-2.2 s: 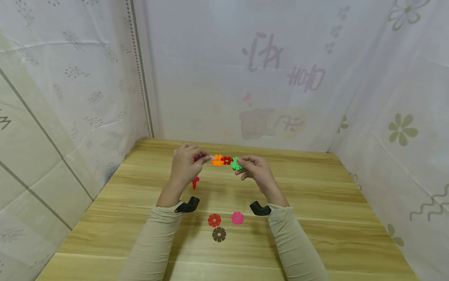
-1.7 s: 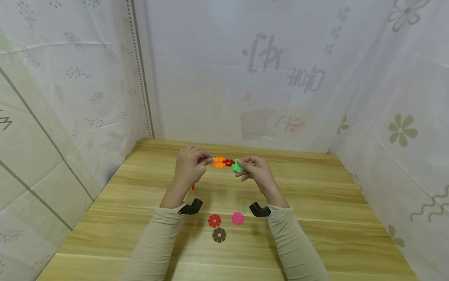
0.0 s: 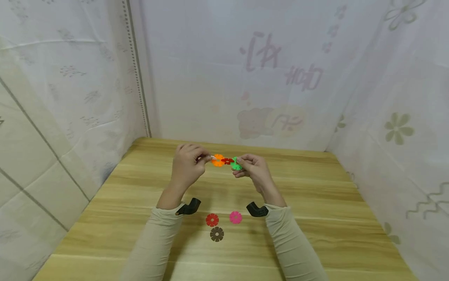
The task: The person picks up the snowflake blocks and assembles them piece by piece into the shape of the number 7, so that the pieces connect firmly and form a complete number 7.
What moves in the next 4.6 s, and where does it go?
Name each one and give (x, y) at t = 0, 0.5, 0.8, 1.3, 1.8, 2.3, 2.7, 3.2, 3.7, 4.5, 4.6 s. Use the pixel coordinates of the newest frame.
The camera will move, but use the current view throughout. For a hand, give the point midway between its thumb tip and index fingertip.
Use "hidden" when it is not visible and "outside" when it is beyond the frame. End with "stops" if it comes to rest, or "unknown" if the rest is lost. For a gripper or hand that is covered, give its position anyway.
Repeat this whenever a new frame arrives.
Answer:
pink snowflake block: (236, 218) (236, 218) (236, 218) (236, 218) (236, 218) (236, 218) (235, 216) (237, 204) (235, 179) (235, 162) (235, 162)
left hand: (206, 156) (215, 162) (213, 162) (214, 161) (210, 161) (206, 159) stops
right hand: (231, 161) (225, 162) (223, 165) (222, 166) (223, 166) (230, 214) (230, 217) (230, 208) (229, 183) (229, 163) (230, 163)

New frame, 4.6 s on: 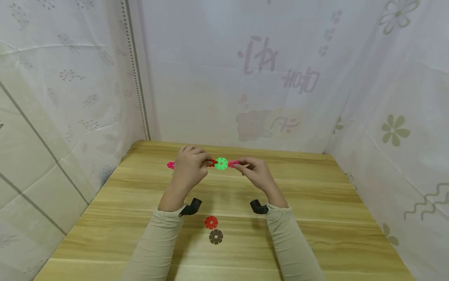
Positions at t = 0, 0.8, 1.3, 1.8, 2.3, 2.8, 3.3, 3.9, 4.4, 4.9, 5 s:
red snowflake block: (211, 222) (211, 222) (211, 222) (211, 222) (211, 222) (210, 222) (210, 213) (216, 204) (236, 166) (238, 161) (239, 159)
right hand: (228, 166) (228, 165) (227, 162) (229, 164) (217, 176) (202, 220) (203, 215) (208, 202) (231, 166) (233, 160) (234, 159)

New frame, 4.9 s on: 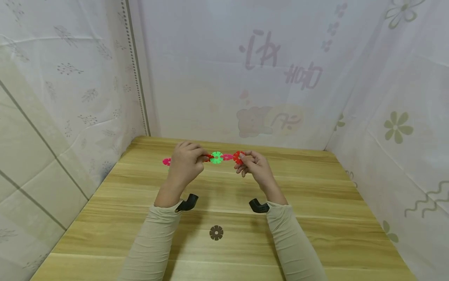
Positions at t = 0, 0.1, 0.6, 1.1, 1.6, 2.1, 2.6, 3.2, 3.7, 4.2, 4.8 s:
multicolored snowflake block chain: (208, 158) (208, 158) (208, 157) (211, 156) (212, 155) (213, 153) (210, 154) (212, 154) (213, 154) (214, 154) (184, 156)
left hand: (202, 156) (201, 156) (202, 155) (204, 154) (205, 153) (208, 153) (207, 151) (209, 152) (210, 151) (212, 153) (219, 152)

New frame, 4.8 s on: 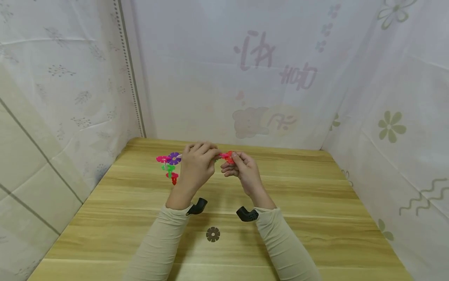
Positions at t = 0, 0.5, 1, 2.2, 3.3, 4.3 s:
brown snowflake block: (213, 234) (213, 234) (213, 234) (222, 203) (235, 160) (235, 161)
right hand: (225, 156) (225, 157) (211, 224) (217, 204) (228, 162) (227, 162)

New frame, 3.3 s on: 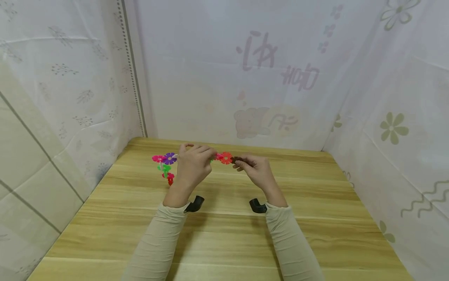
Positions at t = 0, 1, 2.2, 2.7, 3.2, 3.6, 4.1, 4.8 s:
multicolored snowflake block chain: (175, 158) (179, 158) (183, 157) (185, 157) (187, 158) (193, 158) (206, 153) (217, 139)
pink snowflake block: (219, 157) (219, 159) (219, 163) (222, 162) (222, 165) (226, 164) (232, 163) (240, 159)
red snowflake block: (226, 158) (226, 161) (226, 165) (229, 163) (229, 167) (230, 169) (239, 166) hidden
brown snowflake block: (237, 160) (237, 161) (237, 163) (238, 167) (238, 171) (237, 174) (244, 168) hidden
left hand: (209, 154) (209, 156) (210, 160) (212, 161) (213, 165) (217, 164) (186, 136) (172, 149)
right hand: (230, 162) (229, 162) (223, 166) (219, 167) (217, 170) (218, 172) (222, 166) (233, 160)

